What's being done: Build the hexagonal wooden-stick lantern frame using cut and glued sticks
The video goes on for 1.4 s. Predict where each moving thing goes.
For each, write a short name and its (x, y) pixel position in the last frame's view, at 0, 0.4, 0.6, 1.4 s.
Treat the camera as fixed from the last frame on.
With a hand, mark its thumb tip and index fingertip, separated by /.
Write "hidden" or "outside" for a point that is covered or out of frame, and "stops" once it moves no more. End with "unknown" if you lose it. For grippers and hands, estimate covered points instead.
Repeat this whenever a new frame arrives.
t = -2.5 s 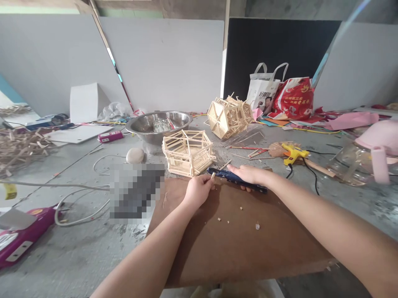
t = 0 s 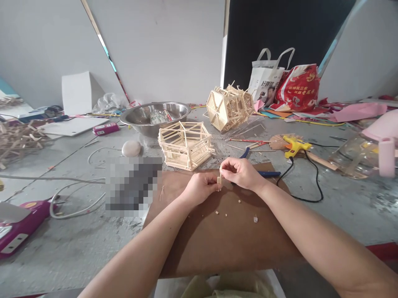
right hand: (222, 174)/(224, 174) (224, 177)/(225, 176) (223, 178)/(224, 177) (231, 170)/(227, 163)

